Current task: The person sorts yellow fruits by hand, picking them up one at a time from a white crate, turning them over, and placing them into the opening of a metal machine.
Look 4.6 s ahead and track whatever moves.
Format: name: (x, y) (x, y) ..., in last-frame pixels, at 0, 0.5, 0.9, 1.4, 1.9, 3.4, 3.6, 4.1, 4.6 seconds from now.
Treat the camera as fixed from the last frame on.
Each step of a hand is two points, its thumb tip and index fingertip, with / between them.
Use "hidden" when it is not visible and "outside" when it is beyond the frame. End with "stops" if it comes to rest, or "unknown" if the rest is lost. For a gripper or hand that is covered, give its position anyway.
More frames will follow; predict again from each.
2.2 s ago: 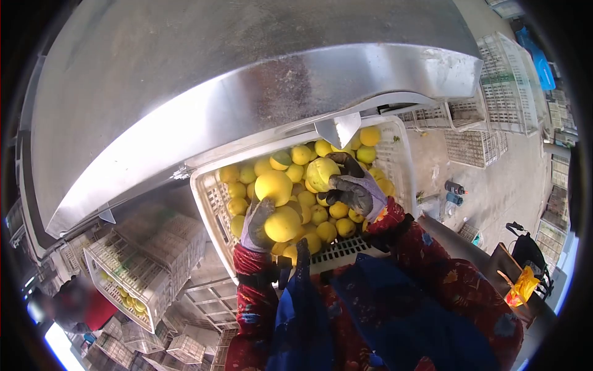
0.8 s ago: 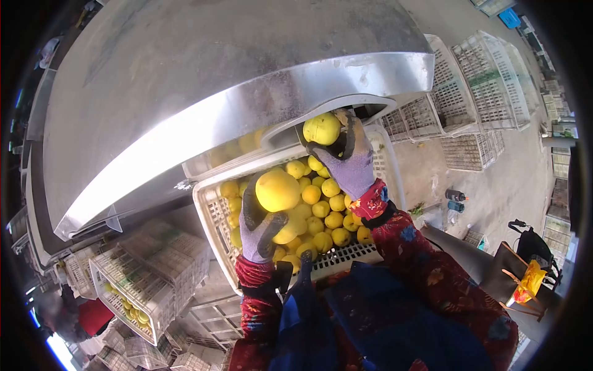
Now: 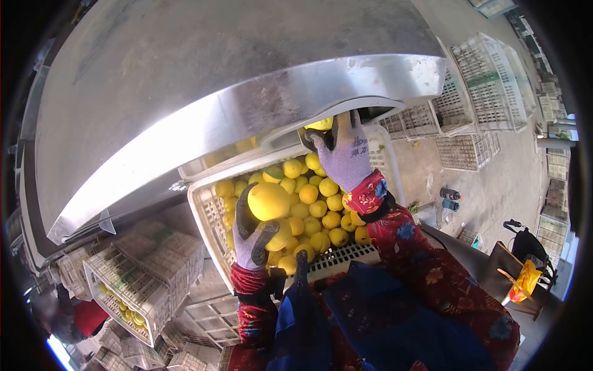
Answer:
yellow fruit: (268, 201) (291, 187) (322, 177) hidden hidden hidden hidden hidden hidden
yellow fruit: (277, 234) (295, 228) (303, 219) (293, 181) (329, 134) hidden hidden hidden hidden
yellow fruit: hidden hidden hidden hidden hidden (325, 197) (332, 143) hidden hidden
yellow fruit: hidden hidden hidden hidden hidden (311, 232) (301, 206) (303, 177) (322, 115)
left hand: (274, 225)/(253, 186) (302, 214)/(269, 171) (305, 203)/(294, 164) (283, 195)/(280, 153) (295, 173)/(296, 156) (309, 214)/(301, 184) (294, 191)/(287, 164) (309, 192)/(286, 160) (304, 232)/(290, 214)
right hand: (313, 138)/(336, 104) (319, 202)/(326, 155) (326, 209)/(340, 152) (317, 126)/(340, 95) (319, 156)/(349, 122) (321, 225)/(343, 183) (323, 164)/(354, 139) (311, 207)/(317, 164) (298, 116)/(349, 88)

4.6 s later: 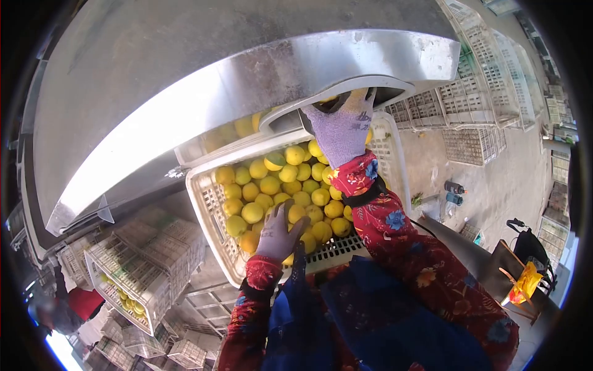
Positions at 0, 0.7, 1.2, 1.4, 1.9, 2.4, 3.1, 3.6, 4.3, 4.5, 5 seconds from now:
yellow fruit: hidden (293, 154) (324, 197) (342, 143) hidden hidden hidden hidden hidden hidden hidden
yellow fruit: hidden hidden (280, 198) (284, 195) (313, 175) hidden hidden hidden hidden hidden hidden
yellow fruit: hidden hidden hidden hidden hidden (288, 174) (291, 180) (329, 130) (326, 113) (325, 114) hidden
yellow fruit: hidden hidden hidden hidden hidden hidden hidden hidden hidden (292, 242) (291, 193)
left hand: (305, 222)/(291, 203) (309, 241)/(293, 216) (279, 218)/(266, 181) (290, 219)/(259, 175) (307, 199)/(287, 148) (304, 236)/(291, 215) (297, 254)/(292, 240) (299, 248)/(292, 240) (300, 253)/(290, 241) (297, 247)/(282, 233) (299, 222)/(275, 169)
right hand: (300, 99)/(355, 70) (284, 163)/(302, 145) (326, 222)/(341, 179) (329, 168)/(363, 129) (316, 203)/(332, 148) (302, 103)/(347, 70) (293, 189)/(292, 168) (328, 160)/(347, 128) (323, 127)/(347, 96) (317, 130)/(347, 98) (337, 149)/(350, 113)

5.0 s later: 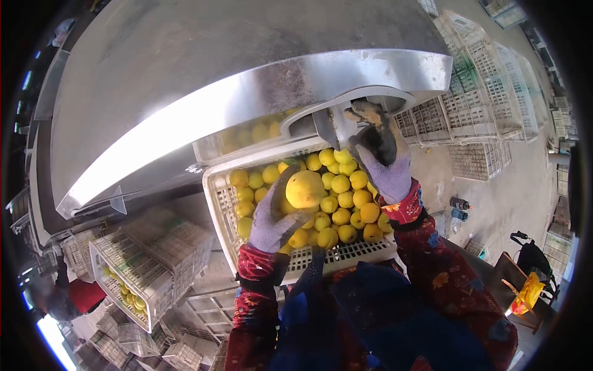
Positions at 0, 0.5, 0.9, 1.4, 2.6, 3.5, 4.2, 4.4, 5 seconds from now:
yellow fruit: (305, 189) (340, 124) hidden hidden hidden hidden hidden hidden hidden
yellow fruit: (298, 212) (309, 183) (311, 165) (336, 148) (342, 139) hidden hidden hidden hidden
yellow fruit with a leaf: (287, 167) (287, 167) (287, 167) (287, 167) (287, 167) (287, 167) (324, 210) (331, 205) (335, 114)
yellow-green fruit: hidden hidden hidden hidden hidden hidden (288, 221) (296, 213) (290, 193)
yellow-green fruit: hidden hidden hidden hidden hidden hidden (299, 250) (309, 243) (304, 226)
left hand: (311, 214)/(291, 168) (310, 177)/(304, 151) (284, 165)/(312, 148) (321, 154)/(323, 145) (342, 160)/(326, 127) (277, 220)/(258, 204) (276, 238)/(286, 210) (282, 230)/(297, 206) (284, 203)/(287, 186)
right hand: (347, 150)/(359, 121) (333, 140)/(358, 115) (335, 181)/(350, 132) (324, 170)/(358, 126) (336, 161)/(363, 119) (308, 181)/(316, 171) (338, 217)/(329, 191) (349, 206)/(346, 183) (326, 129)/(350, 103)

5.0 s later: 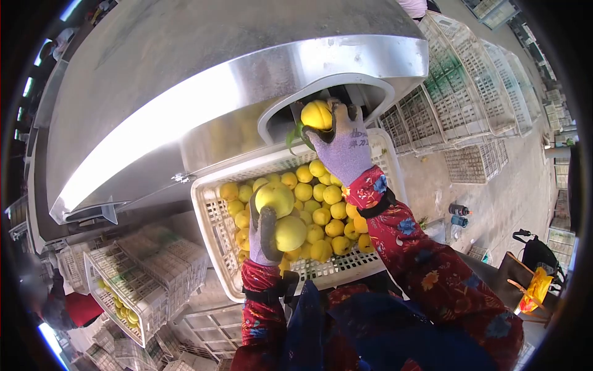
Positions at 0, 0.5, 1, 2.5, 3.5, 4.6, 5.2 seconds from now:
yellow-green fruit: (274, 199) (297, 182) (332, 169) hidden hidden hidden hidden
yellow-green fruit: (289, 233) (305, 222) (317, 211) (310, 185) hidden hidden hidden
yellow fruit: hidden hidden hidden hidden hidden (269, 243) (332, 194)
orange-yellow fruit: hidden hidden hidden hidden hidden (277, 270) (308, 240)
left hand: (267, 209)/(272, 192) (289, 196)/(279, 167) (308, 190)/(305, 164) (309, 192)/(297, 162) (306, 243)/(290, 223) (246, 243)/(269, 233) (305, 221)/(306, 204)
right hand: (309, 132)/(331, 103) (322, 202)/(318, 154) (327, 196)/(347, 147) (317, 206)/(321, 158) (316, 148)/(331, 129) (283, 258)/(265, 222) (323, 216)/(346, 161)

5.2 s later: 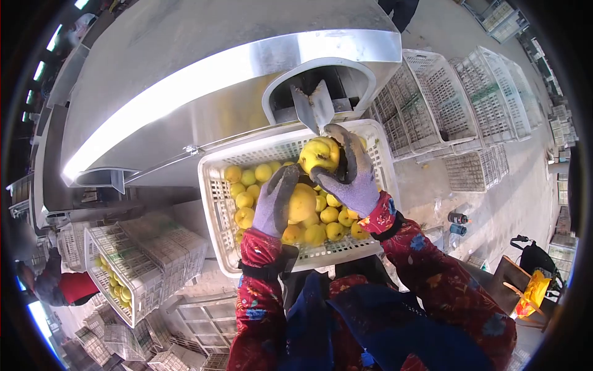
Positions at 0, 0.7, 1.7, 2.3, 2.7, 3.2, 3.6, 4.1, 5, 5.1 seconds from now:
orange-yellow fruit: (299, 202) (283, 148) hidden hidden hidden hidden hidden hidden hidden hidden
yellow fruit: hidden hidden hidden (272, 184) (298, 170) (322, 108) hidden hidden hidden hidden
yellow fruit: hidden hidden hidden (241, 194) (265, 178) (271, 155) (282, 137) (314, 93) hidden hidden
yellow fruit: hidden hidden hidden (246, 215) (276, 209) (283, 191) (286, 177) (287, 148) (321, 116) (319, 106)
left hand: (297, 183)/(299, 170) (274, 163)/(274, 136) (260, 207)/(240, 193) (247, 197)/(238, 188) (264, 191)/(255, 168) (264, 168)/(277, 160) (261, 143)/(294, 140) (290, 148)/(290, 128) (275, 130)/(291, 124) (270, 142)/(280, 138)
right hand: (312, 175)/(332, 128) (312, 84)/(332, 74) (304, 82)/(324, 77) (267, 188)/(273, 177) (305, 177)/(301, 155) (314, 123)/(335, 96) (306, 145)/(312, 110) (301, 98)/(325, 74) (307, 134)/(341, 106) (304, 120)/(338, 102)

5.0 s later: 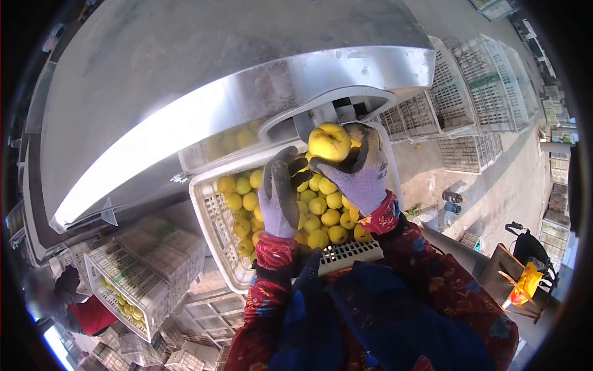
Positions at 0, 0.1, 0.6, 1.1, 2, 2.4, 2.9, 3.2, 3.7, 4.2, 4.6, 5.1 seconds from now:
yellow fruit: (329, 143) (324, 125) hidden hidden hidden hidden hidden hidden hidden hidden hidden hidden
yellow fruit: hidden hidden hidden (261, 211) (321, 107) hidden hidden hidden hidden hidden hidden hidden
yellow fruit: hidden hidden hidden (254, 239) (278, 174) (308, 159) (317, 108) hidden hidden hidden hidden hidden
yellow fruit: hidden hidden hidden hidden hidden hidden hidden hidden (269, 182) (321, 129) hidden hidden
yellow-green fruit: hidden hidden hidden hidden hidden hidden hidden hidden hidden hidden (259, 184) (301, 194)
left hand: (276, 167)/(293, 152) (271, 175)/(280, 163) (307, 232)/(298, 208) (264, 244)/(254, 233) (284, 192)/(258, 156) (312, 174)/(291, 148) (254, 188)/(244, 178) (246, 189)/(226, 179) (249, 194)/(233, 180) (255, 191)/(235, 175) (262, 190)/(253, 179) (289, 199)/(290, 180)
right hand: (313, 165)/(351, 129) (307, 143)/(346, 119) (316, 167)/(322, 150) (264, 223)/(263, 199) (311, 117)/(332, 88) (302, 180)/(319, 136) (292, 113)/(338, 82) (304, 171)/(310, 159) (268, 196)/(268, 172) (311, 143)/(335, 116) (320, 108)/(338, 91) (307, 215)/(311, 174)

